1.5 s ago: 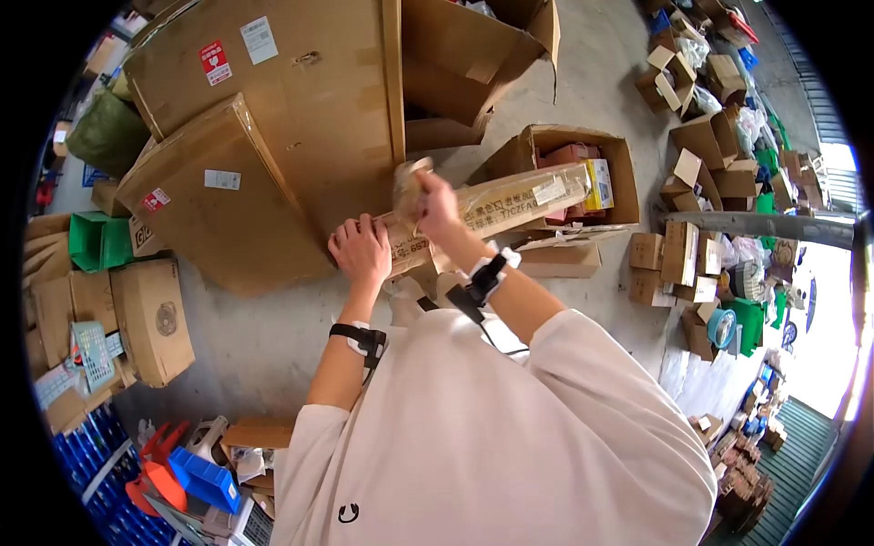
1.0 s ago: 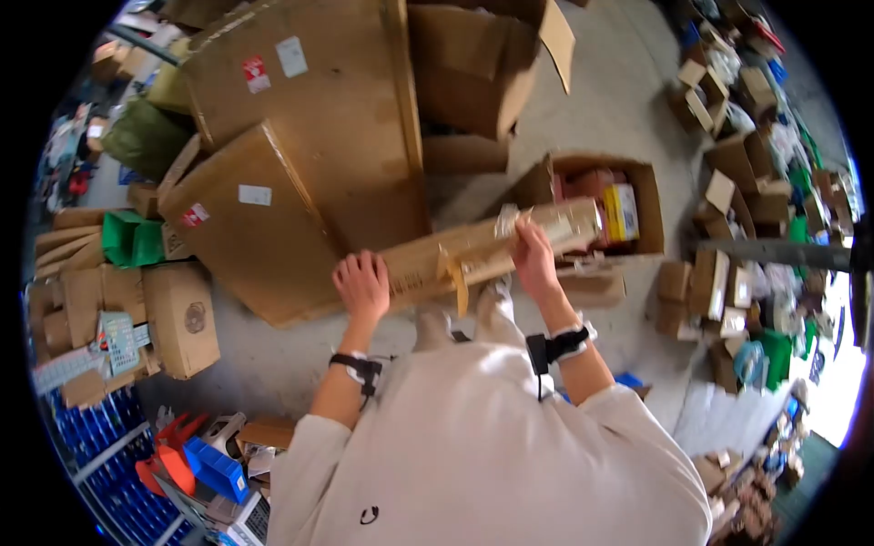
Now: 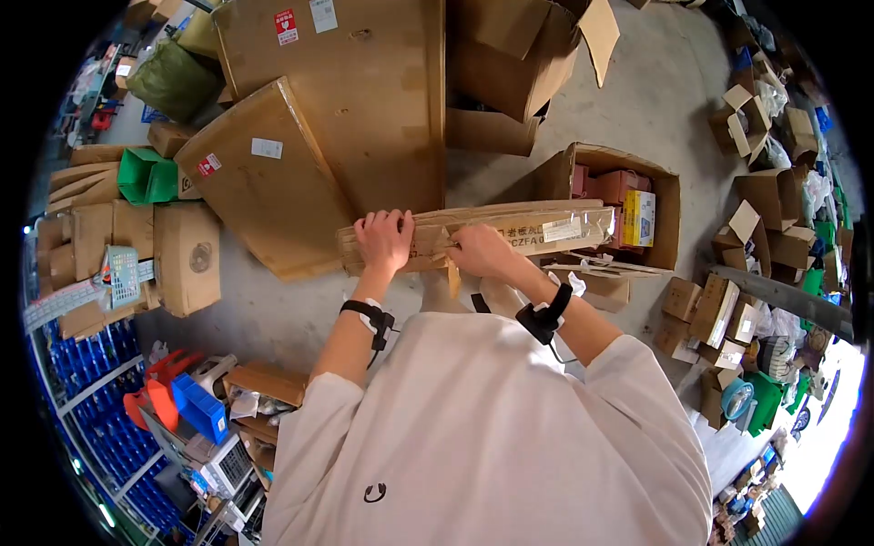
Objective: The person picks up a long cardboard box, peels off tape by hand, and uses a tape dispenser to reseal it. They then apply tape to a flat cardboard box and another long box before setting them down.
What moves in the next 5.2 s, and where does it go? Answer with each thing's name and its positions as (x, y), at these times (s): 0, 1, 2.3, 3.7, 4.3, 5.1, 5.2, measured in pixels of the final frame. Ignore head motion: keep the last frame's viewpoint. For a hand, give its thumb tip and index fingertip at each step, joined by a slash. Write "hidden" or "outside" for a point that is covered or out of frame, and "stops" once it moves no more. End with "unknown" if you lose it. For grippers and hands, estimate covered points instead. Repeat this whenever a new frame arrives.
long flat cardboard box with printed text: (475, 232) (502, 226) (520, 241) (476, 262) (465, 282) stops
crumpled strip of old brown packing tape: (452, 262) (572, 253) (544, 290) hidden hidden hidden hidden
left hand: (406, 215)/(400, 218) (493, 209)/(478, 191) (506, 222)/(490, 207) (442, 297)/(423, 246) (451, 325)/(430, 282) stops
right hand: (451, 252)/(461, 250) (642, 247)/(639, 255) (612, 310)/(599, 307) (544, 273)/(543, 227) (490, 297)/(495, 294) (485, 264)/(488, 259) (476, 266)/(477, 261)

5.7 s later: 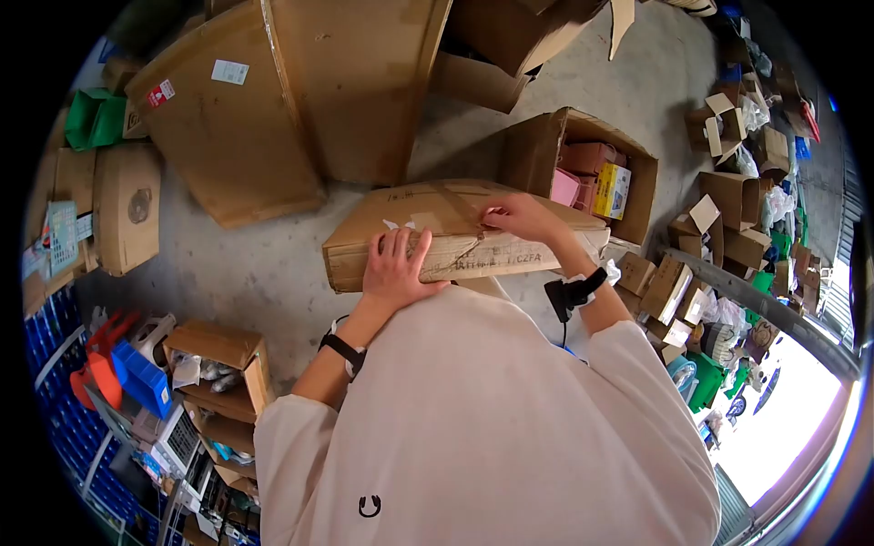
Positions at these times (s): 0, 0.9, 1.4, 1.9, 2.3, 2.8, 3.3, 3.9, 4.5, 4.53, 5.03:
long flat cardboard box with printed text: (457, 235) (466, 223) (464, 210) (457, 196) (443, 148) (416, 96) (415, 106) stops
left hand: (445, 281)/(426, 231) (429, 272)/(427, 224) (425, 273)/(439, 221) (419, 259)/(432, 209) (402, 170)/(404, 110) (359, 58)/(354, 33) (393, 117)/(384, 84) (454, 299)/(447, 300) (570, 320)/(558, 316) (579, 319)/(567, 315) (645, 278)/(637, 285)
right hand: (490, 220)/(485, 218) (554, 330)/(550, 323) (514, 362)/(522, 350) (551, 338)/(564, 317) (544, 351)/(545, 346) (540, 347)/(536, 349) (539, 359)/(533, 365) (544, 400)/(540, 406) (577, 395)/(571, 397) (576, 394)/(570, 396) (662, 331)/(659, 334)

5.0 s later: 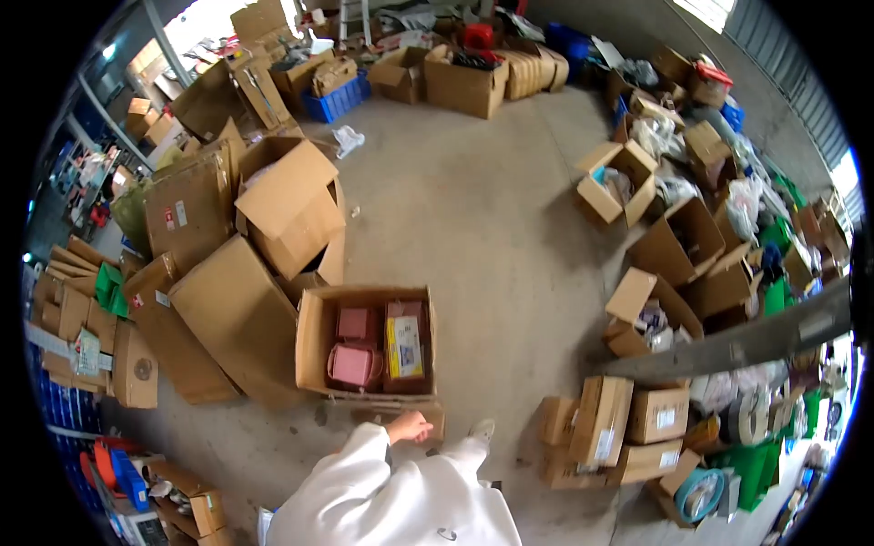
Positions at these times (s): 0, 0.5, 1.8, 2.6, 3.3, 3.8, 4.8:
blue and orange tape dispenser with yellow roll: hidden (234, 55) (234, 55) (234, 55) (226, 63) (287, 63) (438, 90)
left hand: (432, 426)/(425, 437) (439, 307)/(432, 317) (332, 147)/(328, 159) (264, 130)/(267, 132) (298, 115)/(298, 117) (294, 59)/(290, 72) (440, 87)/(447, 102)
right hand: (543, 484)/(537, 489) (550, 316)/(549, 322) (428, 102)/(430, 102) (246, 55)/(244, 55) (231, 65)/(232, 63) (279, 70)/(287, 67) (423, 101)/(430, 122)

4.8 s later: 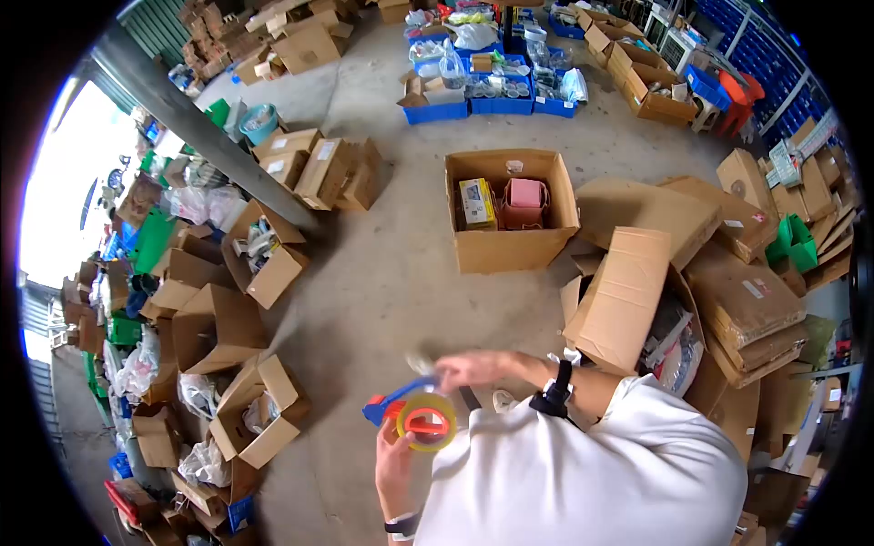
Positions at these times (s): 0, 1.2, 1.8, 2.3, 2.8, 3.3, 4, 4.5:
long flat cardboard box with printed text: (645, 216) (645, 216) (645, 216) (645, 216) (648, 225) (634, 229) (596, 154) (595, 126)
blue and orange tape dispenser with yellow roll: (414, 414) (472, 150) (461, 115) (546, 94) (562, 91) (575, 59) (578, 96) (597, 67)
left hand: (413, 432)/(406, 407) (340, 110)/(337, 114) (476, 36)/(472, 39) (577, 68)/(581, 73) (704, 187)/(719, 200) (696, 197)/(706, 223) (640, 99)/(655, 112) (637, 85)/(645, 94)
right hand: (440, 390)/(435, 371) (472, 151)/(478, 157) (467, 115)/(461, 133) (549, 96)/(542, 112) (562, 94)/(548, 95) (579, 61)/(564, 59) (574, 96)/(562, 96) (588, 64)/(585, 70)

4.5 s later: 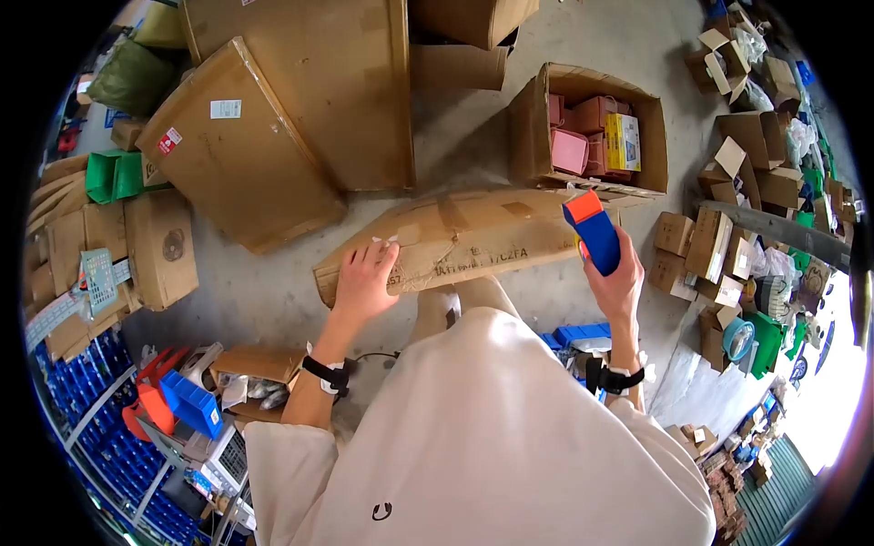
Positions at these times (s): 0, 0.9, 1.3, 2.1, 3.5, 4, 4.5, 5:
long flat cardboard box with printed text: (457, 243) (452, 243) (459, 233) (451, 232) (451, 232) (454, 224) stops
blue and orange tape dispenser with yellow roll: (593, 232) (433, 251) (404, 251) (398, 274) (335, 299) (331, 295) (334, 299) (325, 304)
left hand: (394, 290)/(395, 246) (383, 247)/(377, 244) (337, 246)/(347, 241) (337, 247)/(342, 259) (303, 285)/(302, 286) (314, 265)/(316, 253) (345, 268)/(347, 259) (312, 236)/(349, 247)
right hand: (590, 255)/(612, 226) (446, 244)/(428, 227) (415, 260)/(406, 225) (416, 296)/(400, 250) (349, 317)/(339, 279) (342, 318)/(333, 274) (343, 322)/(336, 279) (340, 323)/(315, 276)

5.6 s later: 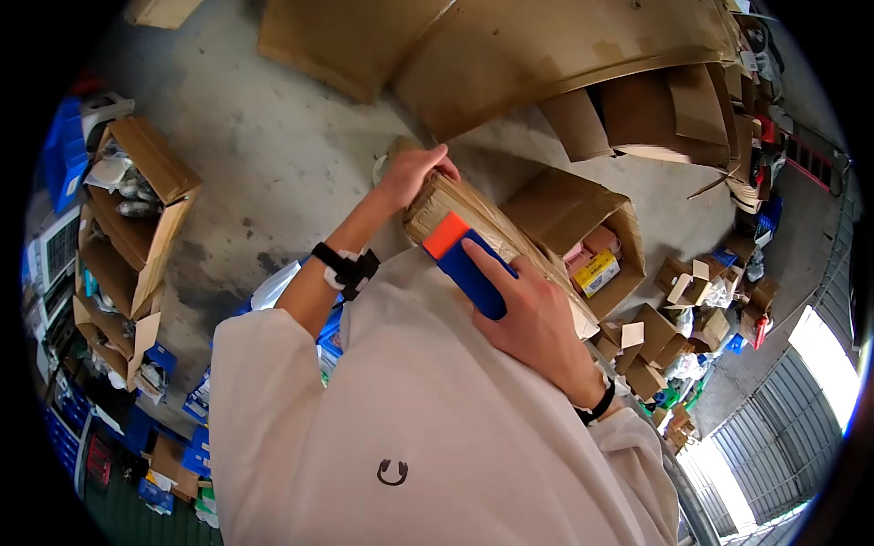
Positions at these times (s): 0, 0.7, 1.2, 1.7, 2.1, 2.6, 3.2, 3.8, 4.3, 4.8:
long flat cardboard box with printed text: (489, 235) (478, 223) (478, 225) (484, 230) (482, 235) (490, 241) (512, 256) (505, 233) (531, 254) (539, 266)
blue and orange tape dispenser with yellow roll: (467, 263) (455, 242) (469, 262) (545, 293) (531, 276) (527, 276) (606, 333) (614, 327) (614, 338) (553, 285)
left hand: (443, 149)/(454, 181) (415, 240)/(455, 191) (421, 232)/(461, 203) (421, 225)/(463, 192) (424, 220)/(461, 190) (512, 210)/(485, 204) (516, 193)/(487, 187) (594, 277)/(588, 268) (587, 288)/(580, 270) (579, 296)/(572, 281)
right hand: (480, 308)/(472, 242) (478, 288)/(465, 224) (490, 306)/(475, 247) (559, 333)/(549, 280) (545, 310)/(535, 266) (529, 307)/(529, 269) (601, 351)/(608, 326) (608, 343)/(618, 326) (610, 352)/(614, 335) (544, 289)/(544, 284)

